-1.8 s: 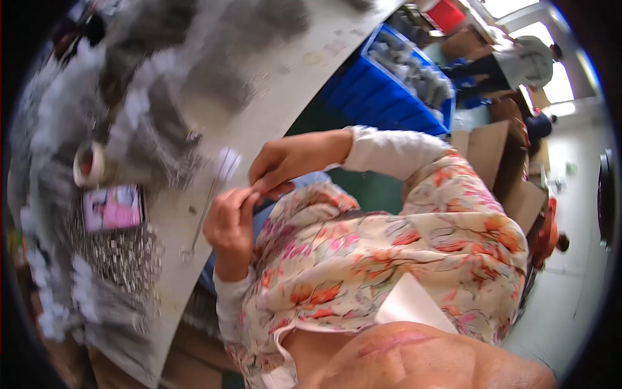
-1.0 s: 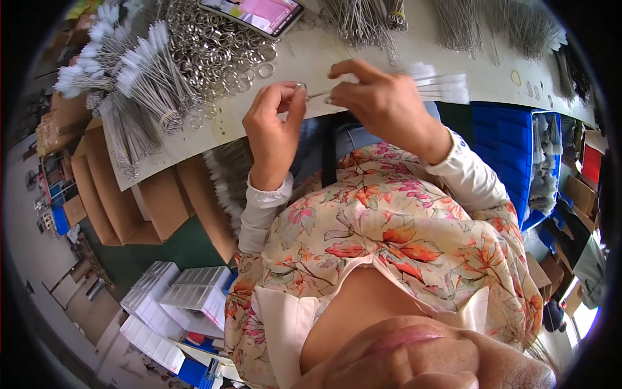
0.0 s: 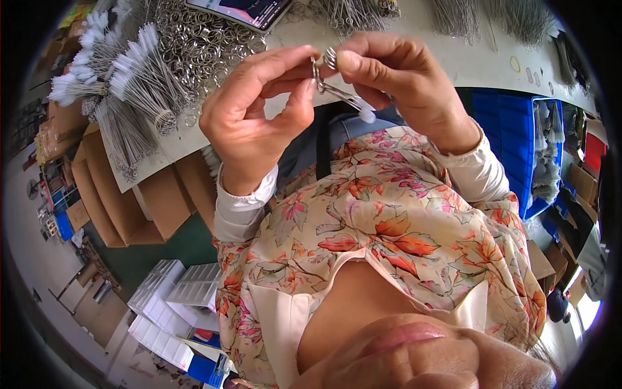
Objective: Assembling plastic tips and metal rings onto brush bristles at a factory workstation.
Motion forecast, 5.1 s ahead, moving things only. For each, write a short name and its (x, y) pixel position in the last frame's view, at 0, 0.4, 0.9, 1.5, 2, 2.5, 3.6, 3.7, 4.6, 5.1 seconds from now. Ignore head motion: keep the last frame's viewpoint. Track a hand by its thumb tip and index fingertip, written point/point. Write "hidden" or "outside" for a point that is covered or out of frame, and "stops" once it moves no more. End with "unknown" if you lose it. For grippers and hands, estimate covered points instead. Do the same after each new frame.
metal ring: (316, 74) (310, 67) (292, 77) (198, 225) (181, 206) (165, 189) hidden hidden hidden hidden
bunch of white-tipped wire brushes: (348, 98) (346, 95) (313, 96) (218, 203) (212, 206) (208, 207) hidden hidden hidden hidden
left hand: (307, 77)/(303, 47) (299, 71)/(297, 40) (285, 66)/(288, 54) (212, 194)/(215, 183) (161, 206)/(168, 196) (181, 177)/(177, 169) (259, 168)/(255, 162) (256, 170)/(254, 164) (118, 43)/(115, 51) (135, 14)/(136, 21)
right hand: (339, 67)/(329, 80) (326, 59)/(322, 66) (317, 74)/(309, 73) (227, 168)/(224, 166) (206, 171)/(195, 167) (184, 150)/(183, 146) (267, 179)/(269, 176) (265, 183)/(267, 180) outside unknown

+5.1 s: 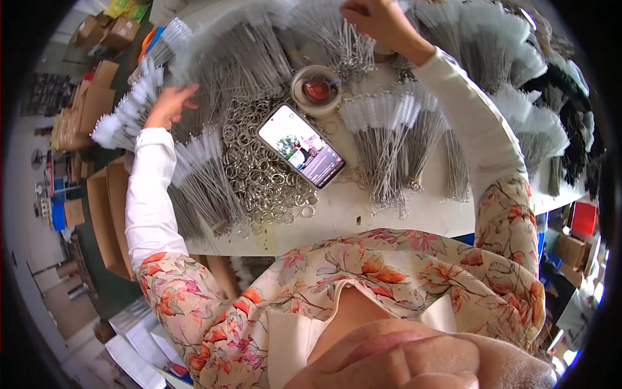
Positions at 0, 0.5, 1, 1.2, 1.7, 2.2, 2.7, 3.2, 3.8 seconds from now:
bunch of white-tipped wire brushes: hidden (192, 12) (119, 22) (168, 95) (160, 196) (200, 200) (334, 193) hidden hidden
left hand: (195, 85)/(192, 89) (204, 21)/(191, 15) (126, 43)/(129, 30) (163, 122)/(173, 109) (173, 209)/(191, 202) (207, 216)/(223, 205) (363, 169)/(361, 161) (389, 234)/(394, 222) (341, 232)/(341, 226)
right hand: (348, 13)/(351, 14) outside (484, 21)/(490, 25) (482, 28)/(487, 31) (414, 7)/(420, 3) outside (406, 160)/(385, 147) (452, 189)/(454, 188) (392, 234)/(397, 236)

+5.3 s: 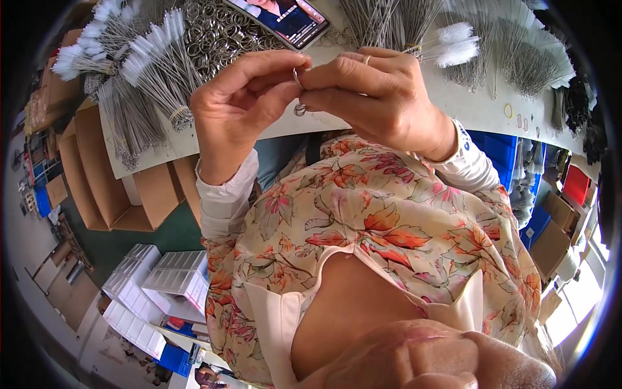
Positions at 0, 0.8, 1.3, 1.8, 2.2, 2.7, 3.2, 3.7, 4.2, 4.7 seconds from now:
bunch of white-tipped wire brushes: (418, 53) (361, 85) (330, 77) (330, 87) (336, 89) (341, 85) (380, 105) (364, 99) stops
metal ring: (297, 79) (303, 56) (304, 74) (309, 76) (307, 72) (322, 80) (322, 101) (302, 103) stops
bunch of thin wire brushes: hidden hidden hidden hidden hidden hidden hidden hidden (90, 110) (150, 65)
left hand: (297, 88)/(294, 58) (295, 67)/(296, 36) (300, 80)/(304, 53) (302, 84)/(306, 57) (301, 80)/(305, 55) (311, 81)/(319, 61) (208, 81)/(203, 67) (132, 105)/(133, 109) (108, 113)/(108, 111) (167, 64)/(161, 71)
right hand: (332, 105)/(317, 93) (316, 57)/(306, 59) (322, 78)/(319, 73) (326, 89)/(321, 83) (331, 73)/(320, 72) (339, 78)/(326, 73) (339, 104)/(327, 99) (354, 75)/(348, 67) (372, 3)/outside (512, 11)/(502, 5)

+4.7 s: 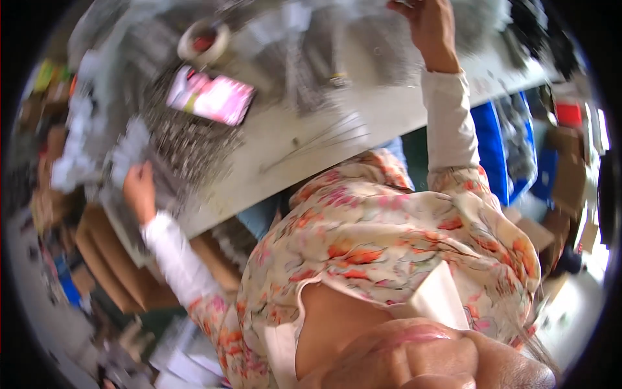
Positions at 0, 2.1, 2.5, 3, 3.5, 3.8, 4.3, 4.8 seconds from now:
bunch of white-tipped wire brushes: (319, 142) hidden hidden hidden (348, 137) (335, 139) (295, 173) (262, 173)
metal ring: (263, 170) hidden hidden hidden (260, 165) (249, 174) (237, 177) (226, 185)
bunch of thin wire brushes: (134, 165) (337, 118) (268, 120) (324, 168) (310, 151) (272, 176) (260, 151) (231, 167)
left hand: (147, 161)/(145, 168) (309, 103)/(299, 85) (253, 119)/(185, 73) (315, 169)/(304, 155) (257, 169)/(255, 172) (243, 173)/(243, 160) (241, 178)/(221, 157) (223, 179)/(204, 161)
right hand: outside (318, 40)/(294, 46) (282, 112)/(271, 110) (328, 153)/(324, 156) (315, 155)/(311, 151) (279, 175)/(277, 169) (263, 156)/(262, 168) (236, 168)/(230, 166)

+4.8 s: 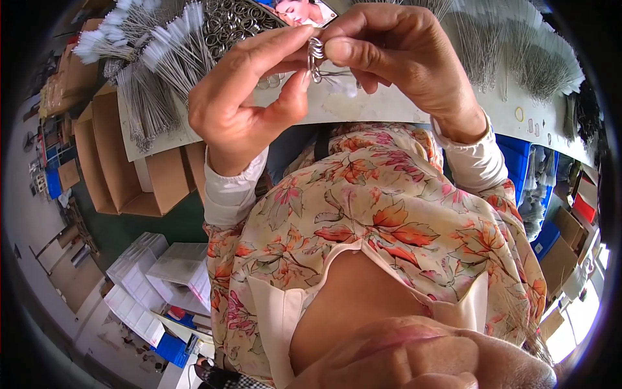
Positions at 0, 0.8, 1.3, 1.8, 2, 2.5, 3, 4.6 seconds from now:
bunch of white-tipped wire brushes: (335, 81) (333, 89) (331, 86) (349, 72) (352, 80) (346, 75) (328, 70) (193, 231)
metal ring: (312, 58) (309, 53) (307, 39) (316, 44) (315, 52) (313, 52) (308, 59) hidden
bunch of thin wire brushes: (321, 49) (321, 57) (322, 49) (340, 64) (352, 80) (346, 75) (328, 70) (193, 231)
left hand: (299, 60)/(298, 25) (299, 54)/(304, 19) (290, 46)/(284, 7) (302, 52)/(303, 13) (303, 57)/(303, 19) (306, 60)/(301, 23) (300, 50)/(305, 27) (155, 223)/(164, 215)
right hand: (329, 49)/(318, 49) (333, 62)/(319, 57) (334, 46)/(326, 50) (339, 36)/(327, 42) (343, 36)/(331, 41) (339, 53)/(332, 55) (332, 59)/(318, 59) (249, 120)/(250, 113)

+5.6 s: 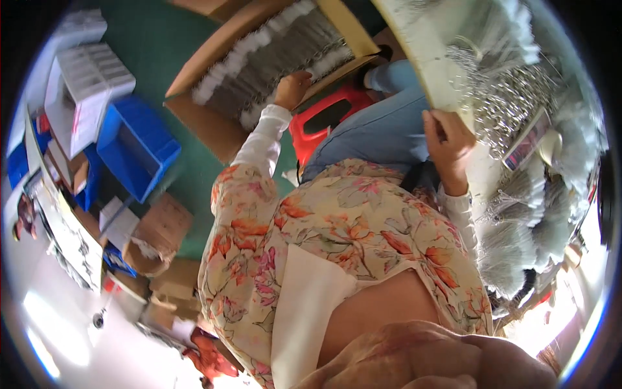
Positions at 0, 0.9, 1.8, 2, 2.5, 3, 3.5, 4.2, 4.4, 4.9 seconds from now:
bunch of white-tipped wire brushes: hidden hidden hidden hidden hidden hidden hidden (580, 113) (588, 167) (484, 244)
right hand: (431, 112)/(436, 114) (556, 211)/(556, 210) (591, 173)/(590, 172) (579, 156)/(578, 157) (585, 217)/(586, 211) (552, 237)/(551, 237) (566, 178)/(565, 175) (578, 220)/(576, 213) (586, 236)/(584, 225) (518, 234)/(518, 225)

